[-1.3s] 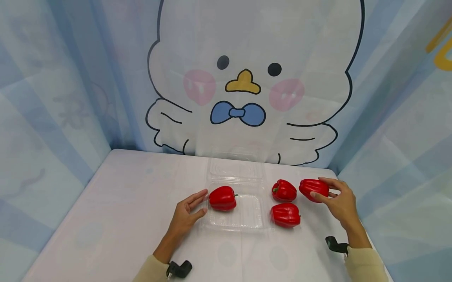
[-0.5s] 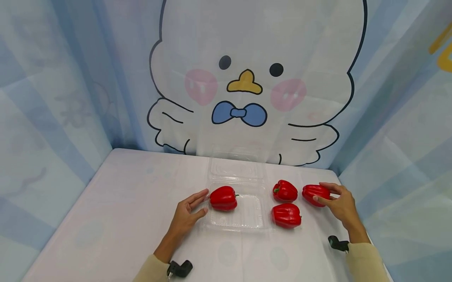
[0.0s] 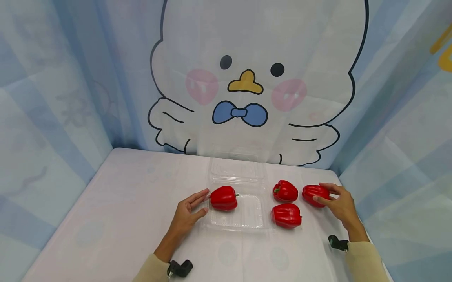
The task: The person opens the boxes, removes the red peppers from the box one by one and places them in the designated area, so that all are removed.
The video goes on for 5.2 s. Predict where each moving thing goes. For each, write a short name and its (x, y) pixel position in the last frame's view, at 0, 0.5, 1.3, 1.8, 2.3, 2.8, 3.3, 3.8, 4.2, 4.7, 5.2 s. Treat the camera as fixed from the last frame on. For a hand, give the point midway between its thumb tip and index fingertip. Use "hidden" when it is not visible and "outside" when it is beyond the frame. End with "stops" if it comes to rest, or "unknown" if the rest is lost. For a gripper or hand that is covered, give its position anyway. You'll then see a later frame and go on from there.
right hand: (318, 189) (319, 187) (312, 177) (297, 179) (278, 183) (258, 187) (244, 191) (231, 195) (226, 194) (224, 192) (226, 190)

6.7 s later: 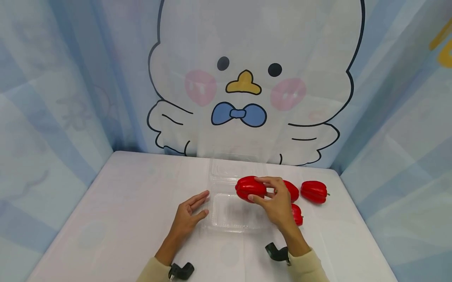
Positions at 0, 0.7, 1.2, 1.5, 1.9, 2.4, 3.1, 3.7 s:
red bell pepper: (251, 189) (275, 188) (289, 191) (295, 192) (306, 195) (316, 202) (324, 212) (325, 218)
right hand: (254, 186) (279, 185) (293, 188) (299, 190) (308, 192) (319, 198) (329, 207) (328, 213)

